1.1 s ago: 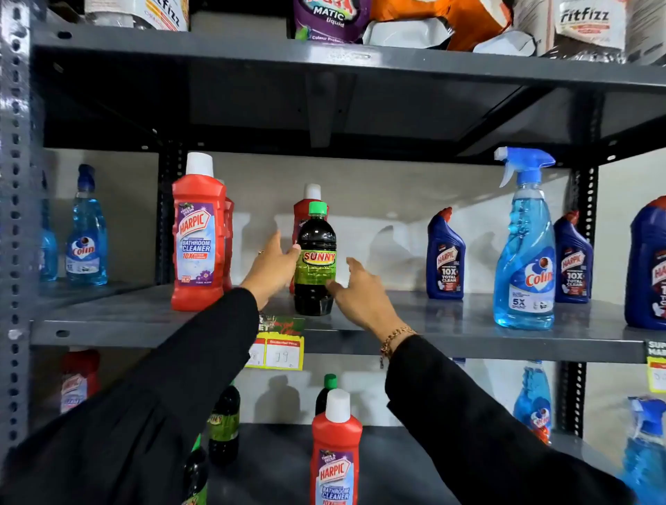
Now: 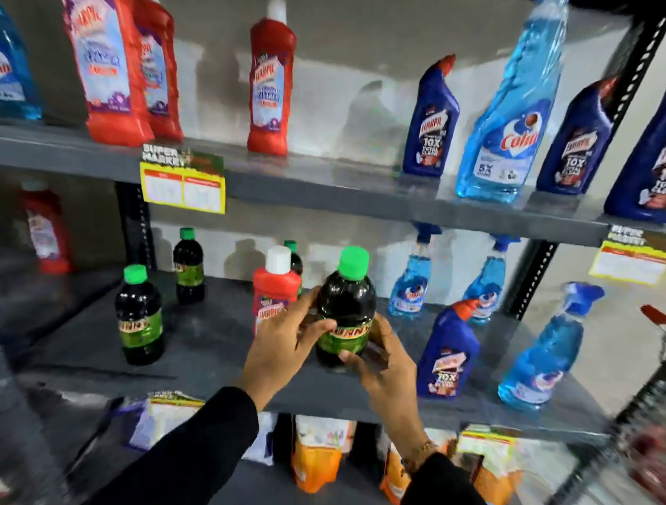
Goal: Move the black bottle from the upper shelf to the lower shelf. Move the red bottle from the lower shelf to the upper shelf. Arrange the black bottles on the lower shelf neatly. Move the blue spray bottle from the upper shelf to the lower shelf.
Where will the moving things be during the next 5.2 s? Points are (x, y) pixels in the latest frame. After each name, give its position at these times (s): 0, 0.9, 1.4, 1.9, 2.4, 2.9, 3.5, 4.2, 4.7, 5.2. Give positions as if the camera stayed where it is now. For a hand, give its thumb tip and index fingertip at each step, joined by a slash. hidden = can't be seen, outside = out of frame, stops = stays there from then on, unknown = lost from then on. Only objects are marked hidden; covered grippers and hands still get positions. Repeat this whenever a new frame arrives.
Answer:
black Sunny bottle with green cap: (346, 312) (341, 335) (341, 335) (341, 335) (341, 335) (341, 335) (325, 331) (287, 320) (286, 323) (285, 325)
red Harpic bathroom cleaner bottle: (275, 298) (275, 298) (272, 314) (274, 33) (256, 62) (258, 78) stops
blue Colin spray bottle: (515, 109) (515, 109) (515, 109) (515, 109) (515, 109) (515, 109) (515, 109) (515, 109) (516, 93) (599, 63)
left hand: (334, 320)/(328, 278) (269, 304)/(252, 287) (259, 316)/(257, 306) (235, 42)/(245, 25) (240, 54)/(241, 30) (226, 158)/(230, 145) (322, 330)/(311, 311) (289, 295)/(282, 281) (528, 96)/(499, 76) (583, 95)/(564, 60)
right hand: (339, 354)/(365, 310) (280, 361)/(297, 341) (268, 354)/(287, 319) (258, 104)/(313, 60) (250, 86)/(271, 69) (290, 222)/(286, 202) (323, 361)/(333, 335) (323, 321)/(328, 293) (516, 131)/(544, 116) (563, 147)/(634, 105)

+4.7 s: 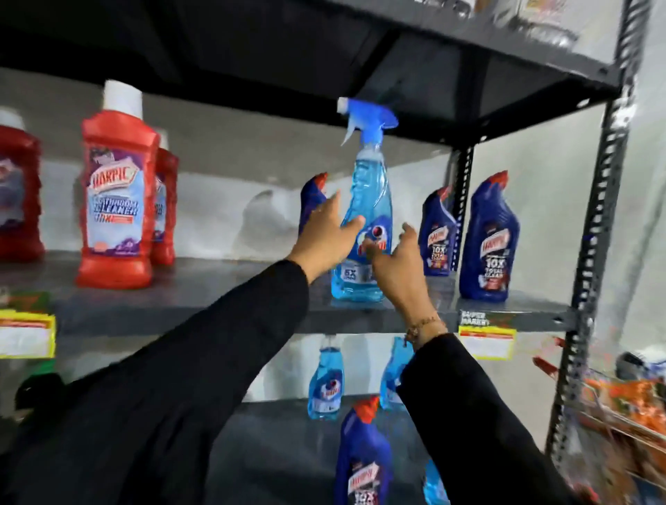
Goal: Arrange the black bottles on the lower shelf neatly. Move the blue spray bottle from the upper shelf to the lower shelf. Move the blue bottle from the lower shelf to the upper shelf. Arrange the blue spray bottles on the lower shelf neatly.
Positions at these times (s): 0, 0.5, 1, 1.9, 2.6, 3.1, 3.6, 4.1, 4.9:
blue Colin spray bottle: (365, 210) (384, 204) (296, 461) (295, 446) (295, 446) (295, 446) (295, 446) (288, 446) (360, 439)
dark blue Harpic bottle with red cap: (363, 460) (363, 460) (363, 460) (365, 462) (391, 352) (370, 216) (362, 230) stops
left hand: (366, 218)/(347, 199) (379, 232)/(367, 202) (287, 490)/(279, 449) (356, 464)/(336, 430) (376, 364)/(362, 354) (357, 220)/(349, 196) (347, 227)/(335, 208) (290, 449)/(268, 431) (363, 439)/(340, 418)
right hand: (366, 243)/(387, 229) (377, 271)/(411, 241) outside/(316, 465) outside/(387, 478) (380, 415)/(427, 371) (367, 253)/(385, 233) (385, 273)/(402, 254) (283, 480)/(305, 449) (362, 477)/(378, 448)

